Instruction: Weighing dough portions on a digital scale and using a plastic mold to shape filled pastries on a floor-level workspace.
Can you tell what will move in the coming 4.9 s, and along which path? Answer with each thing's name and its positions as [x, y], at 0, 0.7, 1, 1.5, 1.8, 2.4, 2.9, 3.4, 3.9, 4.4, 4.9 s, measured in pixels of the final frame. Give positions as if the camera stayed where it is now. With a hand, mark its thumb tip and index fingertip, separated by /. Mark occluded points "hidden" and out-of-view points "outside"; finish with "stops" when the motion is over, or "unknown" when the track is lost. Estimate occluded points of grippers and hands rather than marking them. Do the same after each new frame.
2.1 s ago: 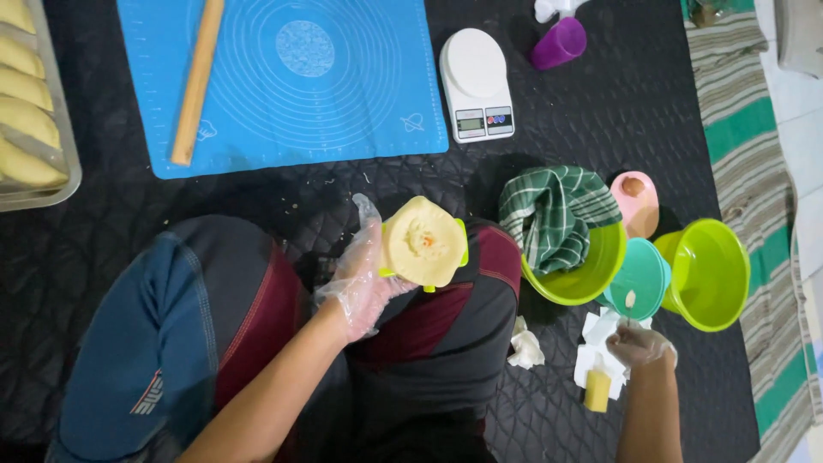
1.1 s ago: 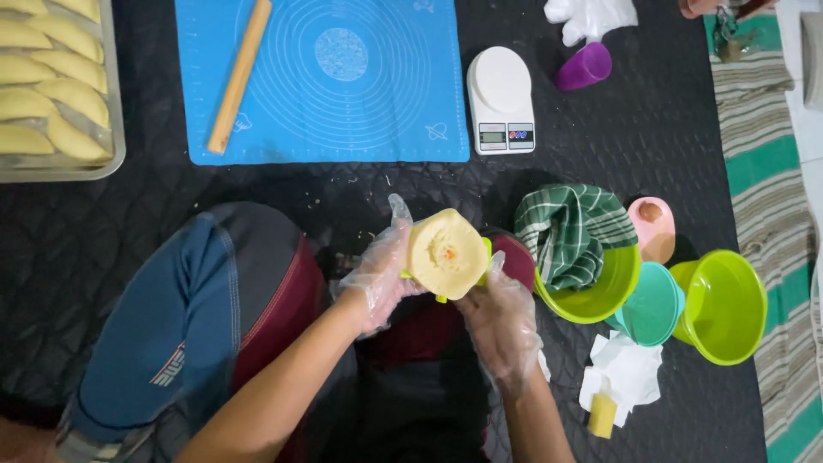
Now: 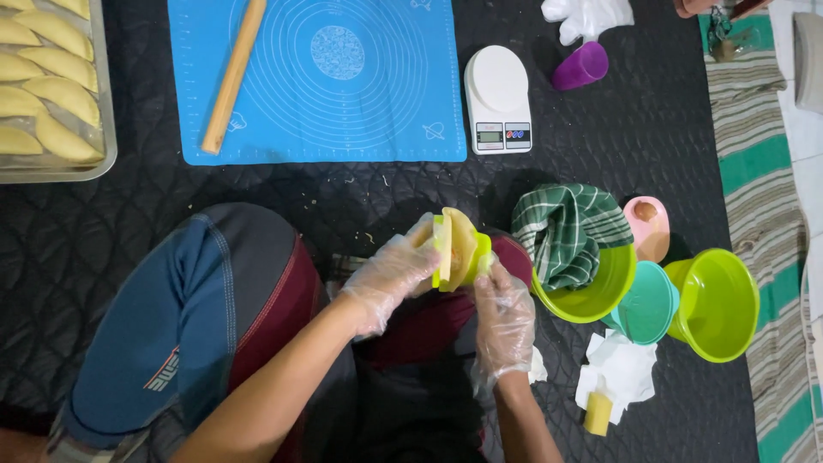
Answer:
lime green plastic pastry mold: [460, 255] [456, 252] [464, 259] [483, 270] [480, 267] [458, 263] [445, 260] [440, 247] [465, 243] [483, 259] [461, 250]
filled dough pastry: [455, 248] [467, 259] [472, 263] [479, 270] [475, 270] hidden hidden hidden [458, 246] [476, 260] hidden
left hand: [455, 237]/[437, 217] [464, 287]/[438, 209] [485, 291]/[458, 218] [491, 299]/[476, 234] [497, 297]/[475, 254] [481, 279]/[453, 257] [461, 262]/[432, 256] [461, 262]/[433, 236] [475, 276]/[447, 252] [473, 283]/[453, 265] [475, 271]/[451, 251]
right hand: [467, 278]/[482, 260] [480, 277]/[469, 261] [512, 252]/[485, 249] [517, 239]/[499, 243] [519, 233]/[498, 245] [493, 233]/[463, 258] [475, 236]/[458, 251] [484, 212]/[445, 236] [505, 208]/[485, 214] [529, 236]/[517, 243] [492, 217]/[466, 232]

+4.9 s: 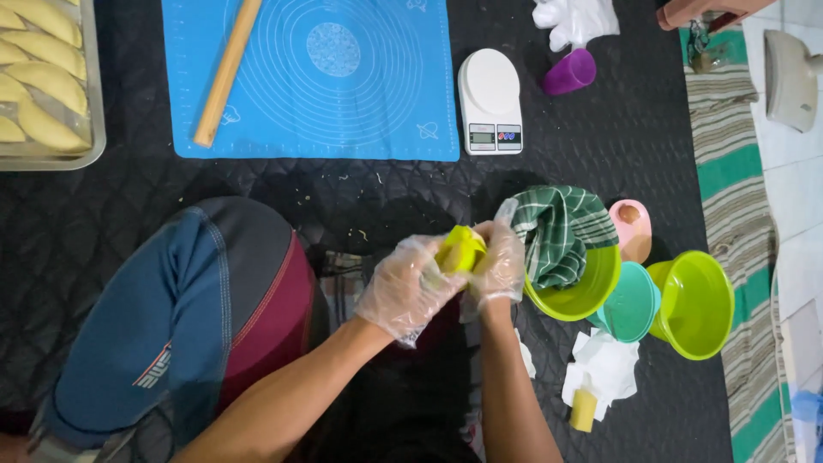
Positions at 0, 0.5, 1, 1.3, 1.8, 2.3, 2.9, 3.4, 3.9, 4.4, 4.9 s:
lime green plastic pastry mold: [460, 251] [453, 256] [450, 266] [446, 271] [428, 281] [412, 262] [402, 252] [402, 237] stops
small scrap of trimmed dough: hidden hidden hidden hidden hidden [435, 258] [414, 271] [400, 285] [399, 278] [422, 273] [513, 295]
left hand: [476, 272]/[452, 252] [468, 264]/[441, 256] [454, 242]/[445, 234] [451, 243]/[445, 239] [437, 248]/[430, 246] [417, 223]/[415, 239] [396, 200]/[396, 222] [371, 204]/[391, 216] [379, 202]/[383, 215] [375, 203]/[375, 212] [417, 228]/[396, 212]
right hand: [490, 218]/[464, 233] [482, 228]/[462, 243] [506, 229]/[466, 229] [463, 244]/[458, 236] [437, 257]/[445, 255] [421, 275]/[432, 255] [401, 280]/[413, 267] [397, 297]/[400, 283] [387, 277]/[400, 267] [413, 278]/[419, 269] [525, 294]/[513, 284]

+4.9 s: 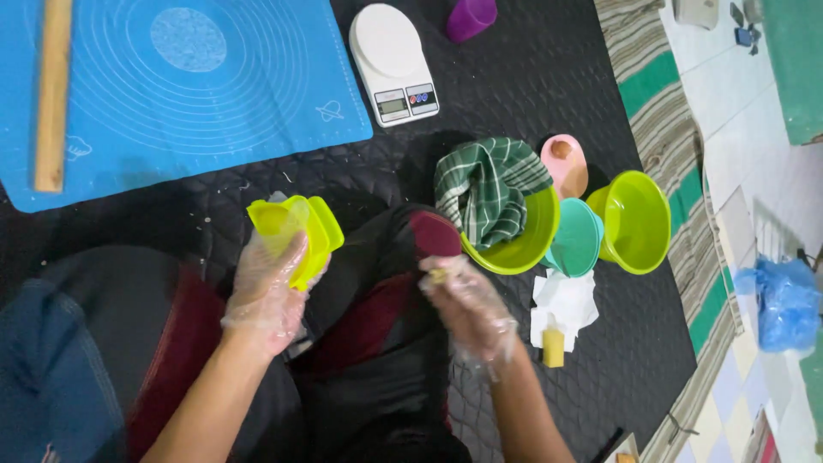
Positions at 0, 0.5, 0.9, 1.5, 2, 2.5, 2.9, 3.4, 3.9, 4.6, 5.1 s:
lime green plastic pastry mold: [298, 234] [308, 233] [305, 233] [302, 232] [305, 233] [351, 240] [373, 252] [388, 247] [382, 243] [324, 221] [329, 230]
filled dough pastry: hidden hidden hidden hidden hidden hidden hidden [378, 250] [368, 245] [353, 237] [342, 230]
left hand: [310, 228]/[288, 212] [329, 231]/[297, 211] [330, 222]/[298, 208] [330, 222]/[297, 207] [328, 225]/[295, 207] [372, 265]/[326, 200] [401, 288]/[352, 210] [402, 289]/[368, 247] [386, 276]/[352, 229] [369, 245]/[324, 208] [309, 232]/[313, 222]
right hand: [447, 272]/[436, 261] [515, 245]/[517, 254] [498, 229]/[494, 234] [548, 158]/[539, 166] [546, 181]/[542, 193] [469, 225]/[442, 225] [407, 209]/[376, 232] [427, 208]/[401, 221] [432, 205]/[396, 224] [341, 251]/[348, 232] [375, 234]/[377, 213]

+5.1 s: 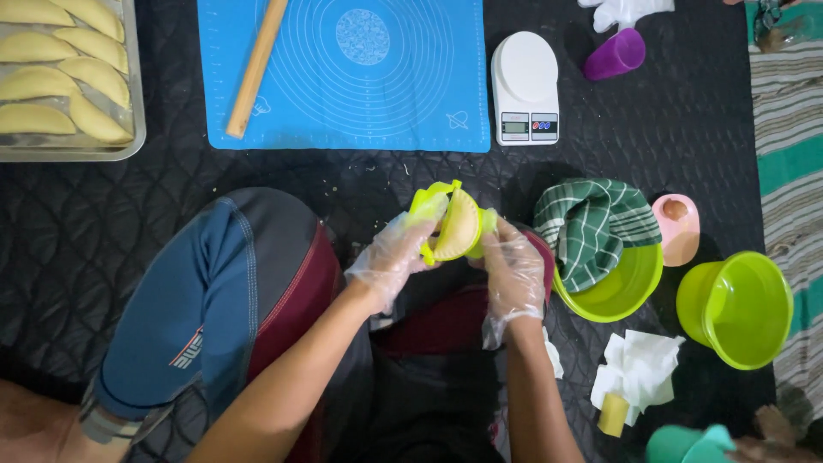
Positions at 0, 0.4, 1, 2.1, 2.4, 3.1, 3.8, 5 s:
lime green plastic pastry mold: [446, 223] [432, 219] [432, 212] [424, 210] [408, 186] [364, 114] [418, 98] [454, 96]
filled dough pastry: [458, 225] [456, 222] [420, 212] [428, 206] [430, 205] [429, 146] outside outside
left hand: [433, 218]/[431, 213] [416, 219]/[425, 215] [441, 247]/[425, 197] [447, 249]/[436, 188] [426, 216]/[417, 180] [372, 139]/[367, 133] [421, 125]/[422, 123] [452, 119]/[457, 132]
right hand: [487, 235]/[490, 218] [481, 226]/[486, 211] [431, 205]/[445, 187] [437, 200]/[420, 185] [449, 203]/[428, 188] [455, 124]/[437, 111] outside outside

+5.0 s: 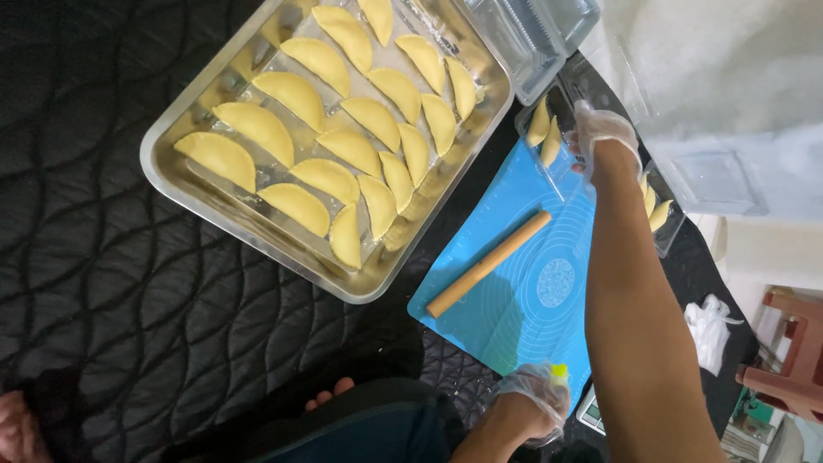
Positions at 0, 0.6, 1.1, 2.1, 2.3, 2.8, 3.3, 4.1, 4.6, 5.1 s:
lime green plastic pastry mold: [558, 374] [548, 365] [541, 398] outside outside outside outside outside outside outside
left hand: [546, 393]/[543, 406] [540, 396]/[537, 392] [537, 386]/[552, 360] outside outside outside/[536, 453] outside/[541, 427] [553, 437]/[545, 429] [567, 451]/[542, 427] outside/[533, 457]
right hand: [584, 106]/[573, 133] [611, 236]/[603, 228] outside outside outside outside outside outside outside outside

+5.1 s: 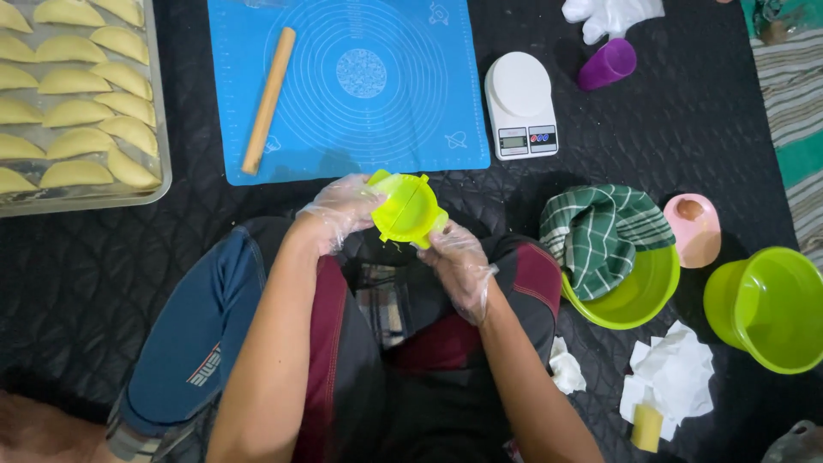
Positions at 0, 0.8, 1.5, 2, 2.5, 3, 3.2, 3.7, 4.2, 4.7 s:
lime green plastic pastry mold: [406, 208] [422, 260] [403, 221] [425, 224] [451, 261] [457, 268] [482, 303] [522, 387] [514, 375] [502, 374]
small crumpled white tissue: [564, 367] [564, 367] [576, 360] [566, 374] [574, 348] [586, 349] [589, 352] [542, 324] [535, 333] [535, 320]
left hand: [392, 189]/[375, 179] [401, 243]/[402, 222] [385, 214]/[384, 201] [401, 228]/[392, 206] [440, 258]/[422, 237] [442, 265]/[427, 243] [460, 292]/[451, 268] [518, 371]/[521, 337] [512, 362]/[519, 335] [504, 348]/[512, 335]
right hand: [429, 231]/[426, 218] [487, 298]/[479, 277] [582, 363]/[600, 358] [568, 367]/[575, 362] [572, 346]/[574, 351] [593, 342]/[593, 335] [607, 347]/[589, 343] [557, 318]/[555, 321] [553, 313]/[556, 310] [579, 341]/[565, 341]

